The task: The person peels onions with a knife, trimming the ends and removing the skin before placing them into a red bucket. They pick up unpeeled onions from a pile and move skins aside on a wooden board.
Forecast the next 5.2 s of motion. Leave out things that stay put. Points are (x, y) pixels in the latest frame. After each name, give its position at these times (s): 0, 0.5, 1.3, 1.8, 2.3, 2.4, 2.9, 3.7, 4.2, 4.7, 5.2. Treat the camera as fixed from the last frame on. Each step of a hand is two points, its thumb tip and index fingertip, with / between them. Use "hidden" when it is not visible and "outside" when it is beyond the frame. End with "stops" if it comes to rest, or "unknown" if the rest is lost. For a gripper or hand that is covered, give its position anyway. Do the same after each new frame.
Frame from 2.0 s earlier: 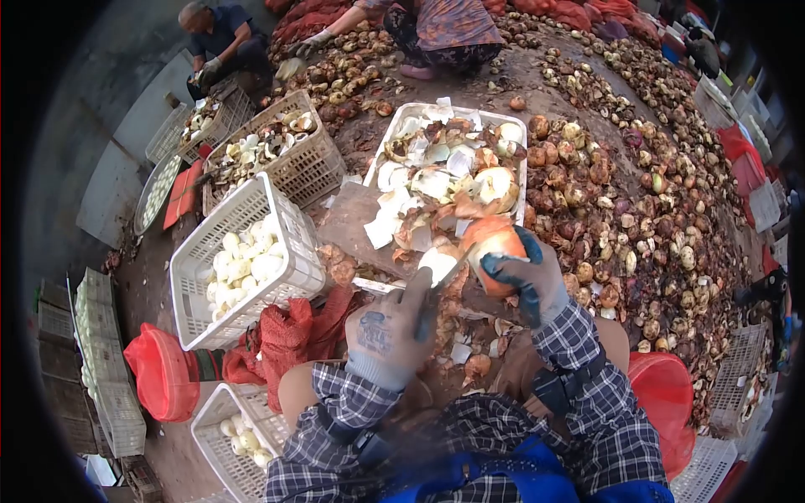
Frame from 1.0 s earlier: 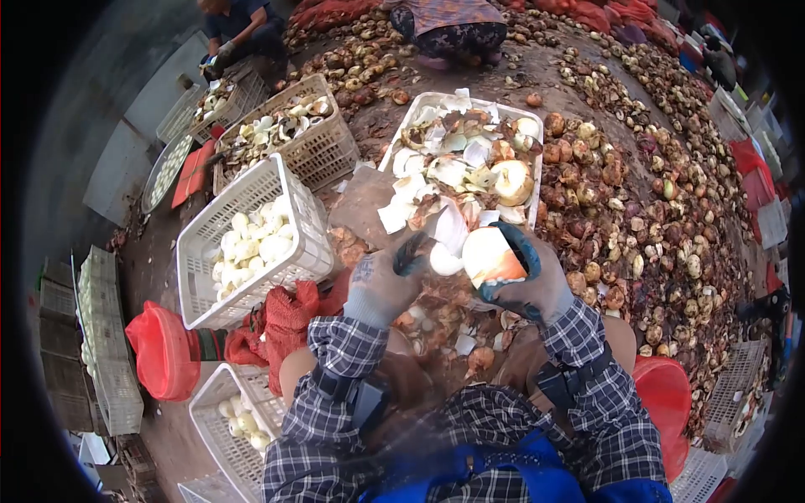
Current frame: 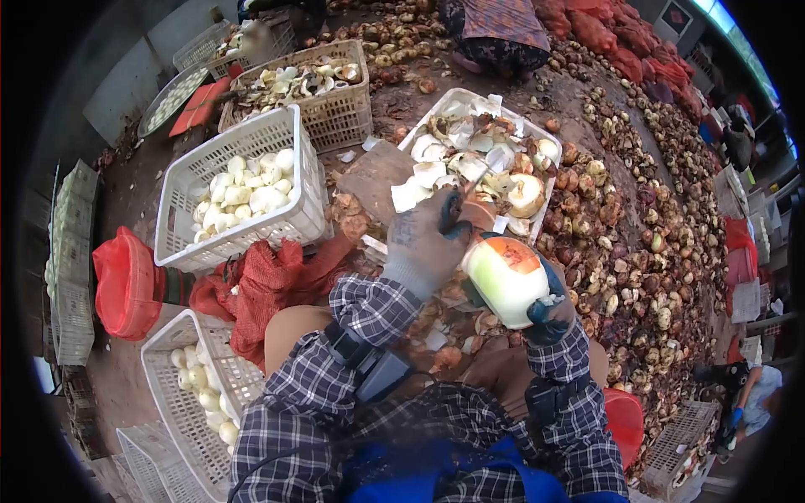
curved knife with wooden handle: (463, 201) (493, 273) (484, 267) (480, 245) (445, 185) (455, 209) (435, 187) (451, 205) (423, 190) (499, 280) (479, 252)
large orange-skinned white onion: (508, 278) (535, 263) (525, 262) (503, 274) (533, 282) (524, 284) (490, 257) (516, 284) (491, 262) (529, 247) (529, 246)
left hand: (465, 225)/(451, 206) (448, 282)/(485, 237) (435, 288)/(467, 241) (485, 258)/(479, 230) (461, 217)/(451, 206) (462, 230)/(467, 223) (461, 213)/(451, 208) (467, 225)/(472, 230) (448, 217)/(451, 211) (461, 295)/(485, 249) (458, 271)/(471, 219)
right hand: (536, 307)/(500, 247) (548, 281)/(533, 231) (521, 282)/(530, 230) (488, 309)/(510, 233) (575, 299)/(523, 238) (550, 320)/(521, 233) (488, 288)/(507, 229) (509, 333)/(513, 226) (462, 311)/(515, 221) (554, 265)/(528, 230) (522, 271)/(546, 225)

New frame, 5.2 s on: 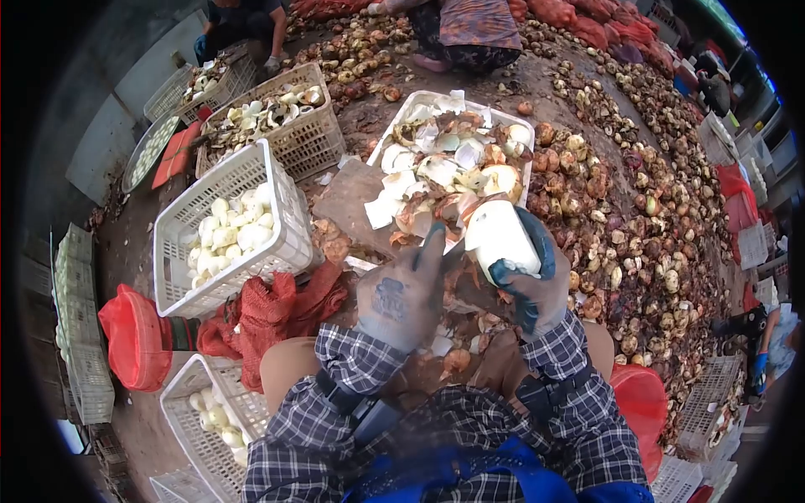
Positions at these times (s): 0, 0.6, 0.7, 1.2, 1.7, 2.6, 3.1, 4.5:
curved knife with wooden handle: (450, 258) (432, 246) (421, 237) (400, 225) (436, 237) (451, 252) (457, 247) (448, 275)
large orange-skinned white onion: (502, 243) (500, 250) (499, 256) (460, 281) (676, 276) hidden hidden hidden
left hand: (434, 281)/(436, 226) (431, 283)/(434, 254) (431, 269)/(432, 247) (418, 244)/(425, 238) (458, 254)/(458, 250) (464, 263)/(465, 264) (469, 262)/(469, 262) (465, 276)/(455, 259)
right hand: (497, 271)/(518, 216) (494, 280)/(511, 216) (516, 275)/(498, 229) (485, 317)/(467, 231) (699, 316)/(665, 253) (651, 413)/(648, 409) (589, 249)/(597, 246) (506, 231)/(515, 242)

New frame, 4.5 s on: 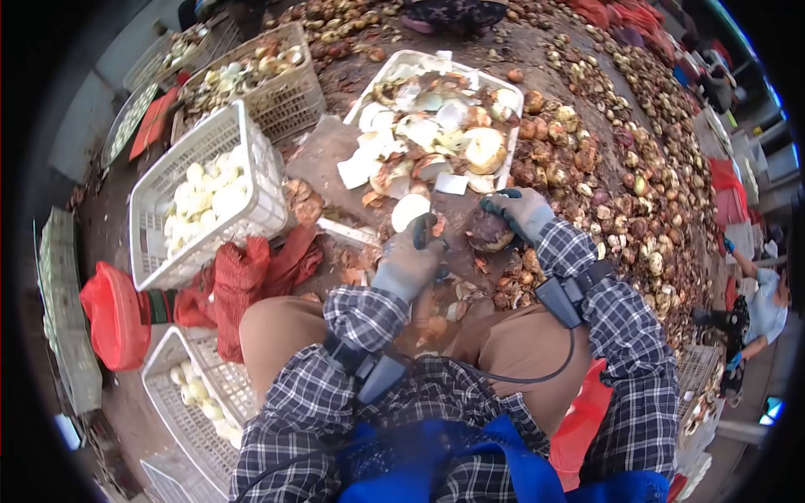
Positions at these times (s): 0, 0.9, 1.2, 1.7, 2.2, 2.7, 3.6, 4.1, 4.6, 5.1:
curved knife with wooden handle: (425, 239) (455, 248) (421, 237) (426, 244) (420, 245) (426, 237) (403, 247) (409, 267) (433, 239) (442, 239)
dark mottled brown onion: (489, 229) (476, 226) (458, 228) (462, 223) (443, 225) (454, 231) (436, 234) (436, 244) (461, 229) (470, 224)
left hand: (442, 241)/(433, 223) (450, 276)/(435, 254) (431, 254)/(419, 241) (425, 265)/(414, 243) (419, 269)/(408, 250) (425, 271)/(418, 256) (406, 273)/(401, 263) (415, 294)/(404, 276) (432, 277)/(425, 255) (452, 271)/(435, 255)
right hand: (488, 196)/(497, 208) (471, 251)/(475, 196) (464, 242)/(472, 196) (462, 246)/(468, 193) (437, 253)/(445, 191) (468, 258)/(453, 198) (461, 258)/(450, 208) (463, 269)/(446, 211) (469, 242)/(469, 198) (485, 213)/(478, 191)

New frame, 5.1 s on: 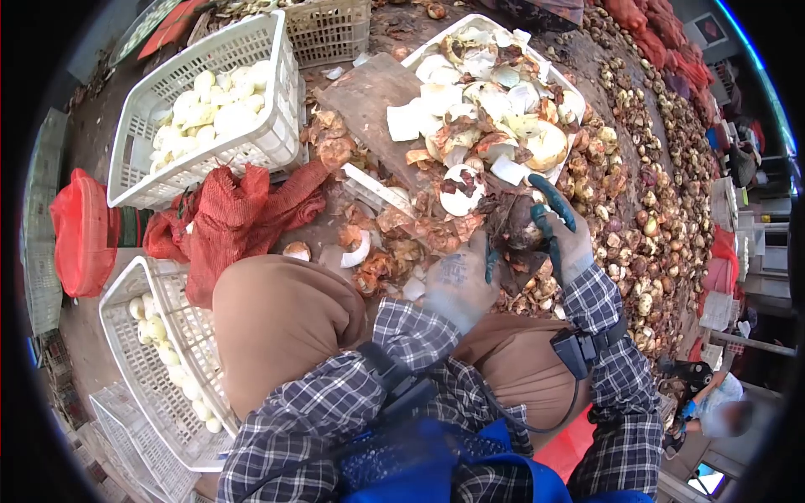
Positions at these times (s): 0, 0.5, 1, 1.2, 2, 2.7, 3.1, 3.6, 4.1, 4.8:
curved knife with wooden handle: (491, 229) (482, 233) (521, 223) (521, 222) (499, 225) (510, 220) (512, 214) (510, 209) (489, 216) (477, 214)
left hand: (494, 267)/(477, 244) (486, 260)/(470, 239) (503, 263)/(491, 239) (506, 257)/(488, 236) (496, 264)/(480, 246) (507, 260)/(491, 237) (500, 257)/(488, 233) (497, 245)/(486, 227) (489, 263)/(467, 253) (488, 233)/(467, 224)

